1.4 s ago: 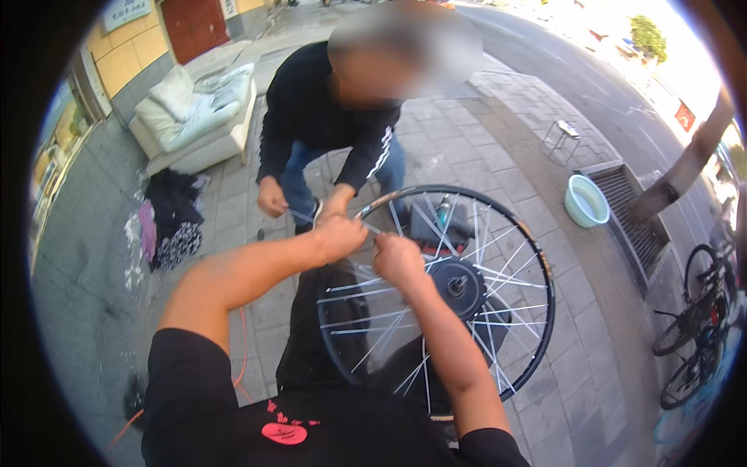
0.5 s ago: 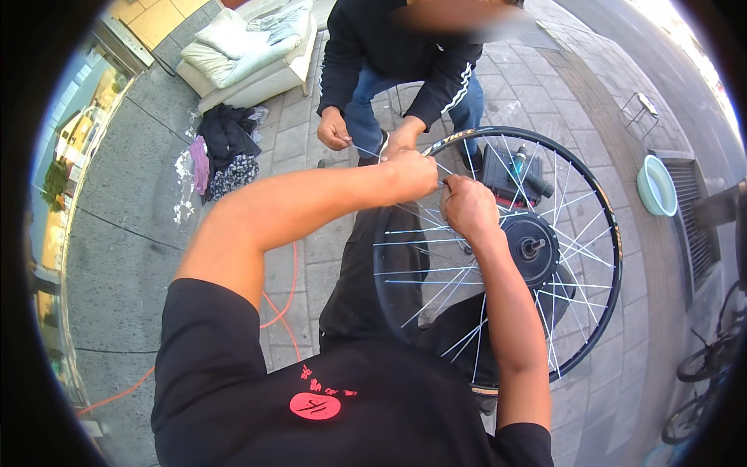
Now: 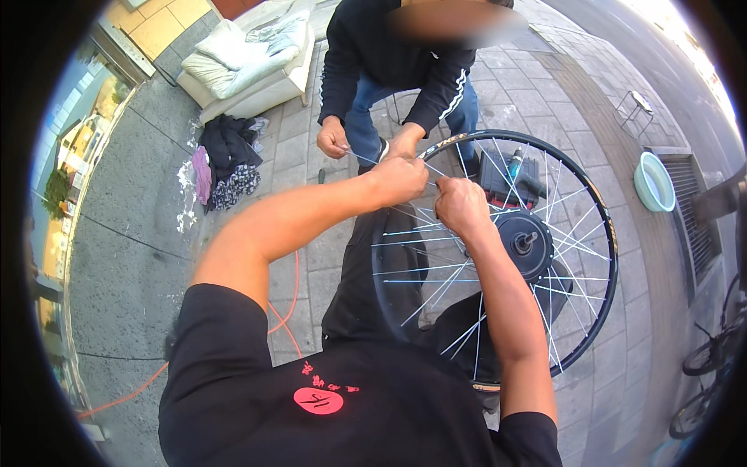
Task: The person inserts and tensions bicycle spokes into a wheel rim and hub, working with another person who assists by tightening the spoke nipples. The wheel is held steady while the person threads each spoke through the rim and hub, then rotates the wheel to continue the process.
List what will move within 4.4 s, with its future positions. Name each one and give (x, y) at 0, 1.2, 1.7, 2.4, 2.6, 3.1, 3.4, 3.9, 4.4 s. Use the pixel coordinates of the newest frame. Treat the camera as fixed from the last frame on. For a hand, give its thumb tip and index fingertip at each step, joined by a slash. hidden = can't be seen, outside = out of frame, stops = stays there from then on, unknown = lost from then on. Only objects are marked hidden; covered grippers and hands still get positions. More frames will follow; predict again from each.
left hand: (412, 183)/(411, 175) (412, 177)/(412, 170) (382, 170)/(385, 178) (396, 166)/(399, 175) (390, 162)/(395, 171) (398, 178)/(390, 168) (407, 181)/(406, 163) (401, 193)/(398, 180) (398, 194)/(394, 182)
right hand: (444, 193)/(442, 193) (449, 193)/(442, 188) (452, 192)/(445, 185) (447, 191)/(444, 186) (448, 192)/(445, 187) (448, 192)/(445, 187) (442, 190)/(440, 186) (423, 184)/(420, 178) (422, 180)/(422, 177)

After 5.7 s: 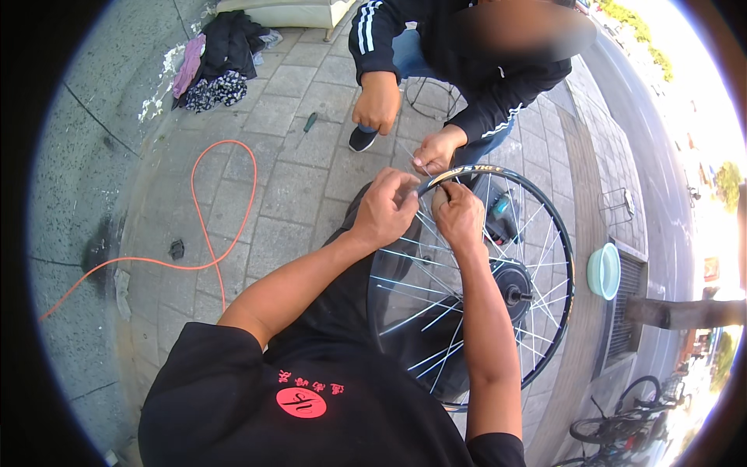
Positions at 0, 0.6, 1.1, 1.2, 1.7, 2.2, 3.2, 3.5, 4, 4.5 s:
left hand: (413, 194)/(414, 182) (413, 196)/(415, 183) (413, 196)/(415, 183) (414, 196)/(416, 183) (413, 197)/(415, 185) (413, 197)/(415, 184) (426, 191)/(438, 177) (426, 191)/(436, 178) stops

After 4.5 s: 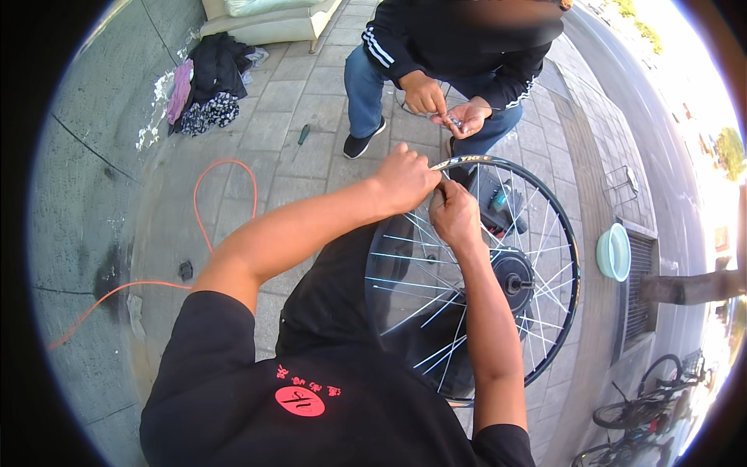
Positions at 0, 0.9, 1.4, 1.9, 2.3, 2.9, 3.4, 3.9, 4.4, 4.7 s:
left hand: (419, 185)/(425, 179) (422, 197)/(421, 187) (421, 195)/(420, 186) (426, 199)/(422, 186) (424, 194)/(420, 184) (429, 201)/(422, 186) (424, 191)/(419, 181) (428, 199)/(424, 182) (411, 178)/(424, 171) (416, 183)/(422, 176)
right hand: (441, 197)/(437, 187) (445, 202)/(447, 201) stops

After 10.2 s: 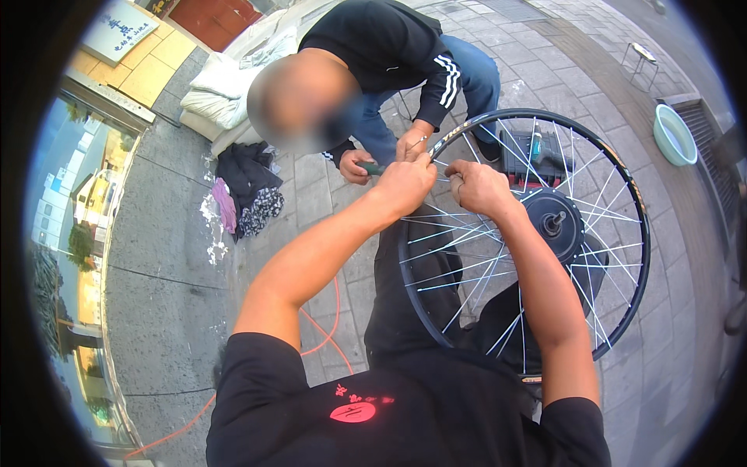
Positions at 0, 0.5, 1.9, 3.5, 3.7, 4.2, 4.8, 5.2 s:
left hand: (424, 179)/(422, 176) (426, 181)/(422, 174) (419, 193)/(415, 187) stops

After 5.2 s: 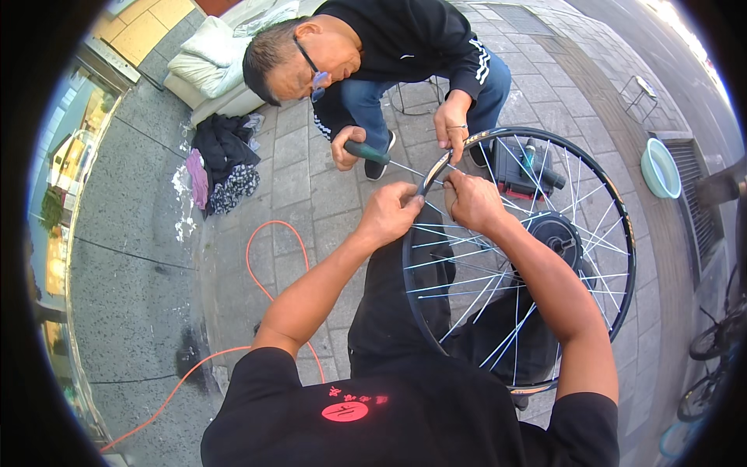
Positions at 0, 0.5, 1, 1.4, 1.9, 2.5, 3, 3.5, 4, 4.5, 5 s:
left hand: (422, 200)/(416, 194) (422, 200)/(416, 194) (422, 201)/(415, 193) (421, 201)/(416, 195) (422, 202)/(416, 194) (422, 202)/(415, 195) (421, 205)/(411, 195) (421, 205)/(412, 195) (419, 203)/(418, 188) (426, 204)/(425, 196) (429, 214)/(423, 208)
right hand: (449, 189)/(452, 186) (449, 190)/(451, 186) (448, 188)/(450, 186) (449, 189)/(451, 186) (448, 189)/(451, 186) (449, 189)/(450, 187) (451, 194)/(446, 186) (521, 171)/(515, 162) (502, 261)/(489, 246) (554, 147)/(557, 136) (507, 285)/(493, 275)

